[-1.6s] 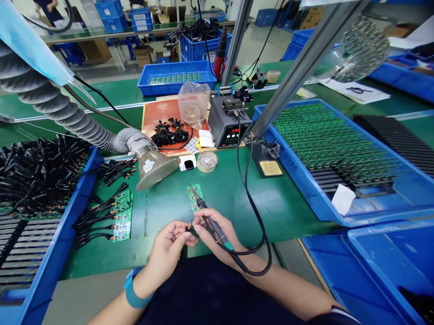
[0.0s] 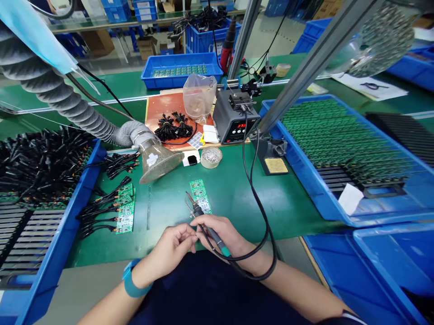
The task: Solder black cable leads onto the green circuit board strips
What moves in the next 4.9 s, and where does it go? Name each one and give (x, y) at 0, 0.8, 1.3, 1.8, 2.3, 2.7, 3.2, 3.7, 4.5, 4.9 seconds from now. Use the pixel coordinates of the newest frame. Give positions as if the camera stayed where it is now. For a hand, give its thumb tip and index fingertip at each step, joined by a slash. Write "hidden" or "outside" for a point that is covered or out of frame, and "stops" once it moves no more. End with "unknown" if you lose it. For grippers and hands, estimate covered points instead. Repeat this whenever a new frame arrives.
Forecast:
soldering iron with black and teal handle: (209, 231) (214, 229) (210, 226) (211, 222) (212, 210) (222, 201) (234, 182) (232, 200) (218, 208) (216, 208)
black cable lead: (190, 238) (189, 230) (186, 236) (187, 232) (171, 194) (169, 197) (173, 195) (180, 196) (181, 200) (181, 200)
left hand: (200, 236)/(197, 244) (193, 221)/(190, 229) (198, 235)/(193, 237) (198, 233)/(199, 234) (178, 194)/(180, 194) (180, 195)/(181, 194) (183, 195)/(184, 194) (187, 192)/(186, 194) (188, 195)/(187, 198) (188, 195)/(187, 197)
right hand: (197, 232)/(191, 229) (198, 228)/(196, 219) (199, 224)/(193, 218) (196, 219)/(193, 214) (201, 214)/(198, 202) (211, 197)/(209, 181) (220, 175)/(218, 164) (218, 194)/(213, 188) (205, 201)/(202, 195) (204, 201)/(201, 196)

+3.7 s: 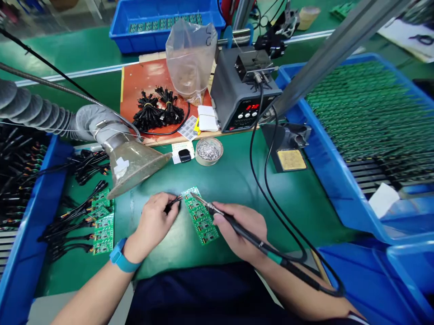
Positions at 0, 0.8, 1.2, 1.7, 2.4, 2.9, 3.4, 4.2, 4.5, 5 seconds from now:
soldering iron with black and teal handle: (237, 227) (216, 233) (214, 233) (215, 238) (213, 234) stops
green circuit board strip: (200, 216) (196, 217) (195, 217) (195, 217) (193, 217) stops
right hand: (217, 214)/(210, 206) (198, 220)/(195, 213) (197, 221)/(194, 213) (198, 223)/(194, 216) (196, 220)/(192, 213) stops

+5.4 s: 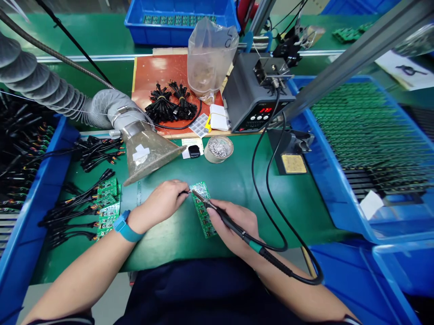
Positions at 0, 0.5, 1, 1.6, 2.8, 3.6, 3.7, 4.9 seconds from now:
soldering iron with black and teal handle: (231, 223) (231, 221) (225, 221) (225, 221) (224, 220) (231, 221) (230, 219) (227, 213)

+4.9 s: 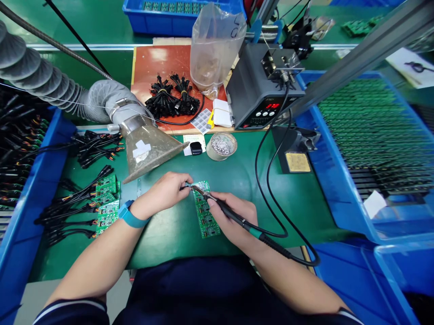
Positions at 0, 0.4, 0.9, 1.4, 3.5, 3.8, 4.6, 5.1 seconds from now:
soldering iron with black and teal handle: (231, 213) (235, 213) (236, 217) (228, 219) hidden (235, 218) (243, 247) (236, 243)
black cable lead: (183, 185) (183, 185) (184, 184) (183, 185) (169, 193) stops
black cable lead: hidden hidden hidden hidden outside outside (204, 253) (200, 250)
left hand: (189, 189)/(193, 187) (190, 188)/(193, 188) (189, 189)/(193, 187) (190, 189)/(193, 187) outside outside (218, 252)/(206, 238) (217, 252)/(207, 242)

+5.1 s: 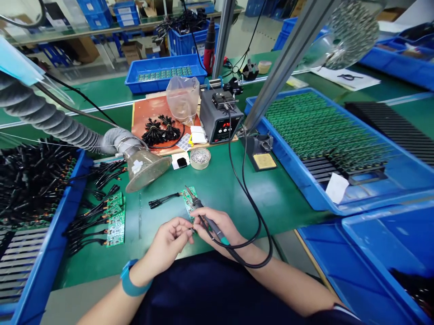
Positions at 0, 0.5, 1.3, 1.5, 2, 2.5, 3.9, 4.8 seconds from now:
black cable lead: (186, 234) (183, 238) (184, 238) (184, 239) (184, 240) (183, 236) (177, 230) (173, 208)
left hand: (196, 231)/(193, 230) (195, 236)/(195, 238) (192, 236)/(196, 237) (191, 237)/(196, 238) (192, 237)/(193, 236) (188, 236)/(192, 234) (184, 227)/(184, 225) (181, 206)/(183, 205)
right hand: (197, 225)/(190, 218) (197, 230)/(191, 220) (197, 233)/(193, 223) (197, 233)/(192, 223) (197, 231)/(193, 222) (195, 227)/(194, 215) (194, 225)/(190, 219) (201, 218)/(200, 214)

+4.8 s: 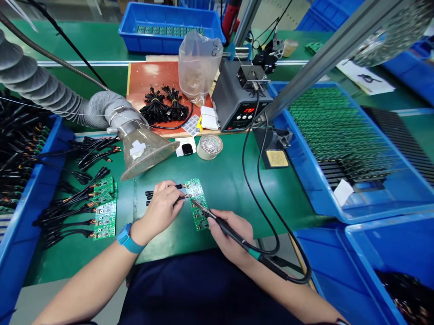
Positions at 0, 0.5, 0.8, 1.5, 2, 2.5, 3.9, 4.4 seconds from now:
soldering iron with black and teal handle: (229, 230) (226, 229) (223, 231) (224, 236) (222, 235) (219, 237) (224, 232) (228, 232)
right hand: (211, 218)/(210, 213) (208, 217)/(206, 211) (206, 219)/(205, 212) (208, 223)/(208, 215) (205, 222)/(205, 215) (204, 224)/(202, 216) (205, 219)/(206, 212) (209, 217)/(208, 212)

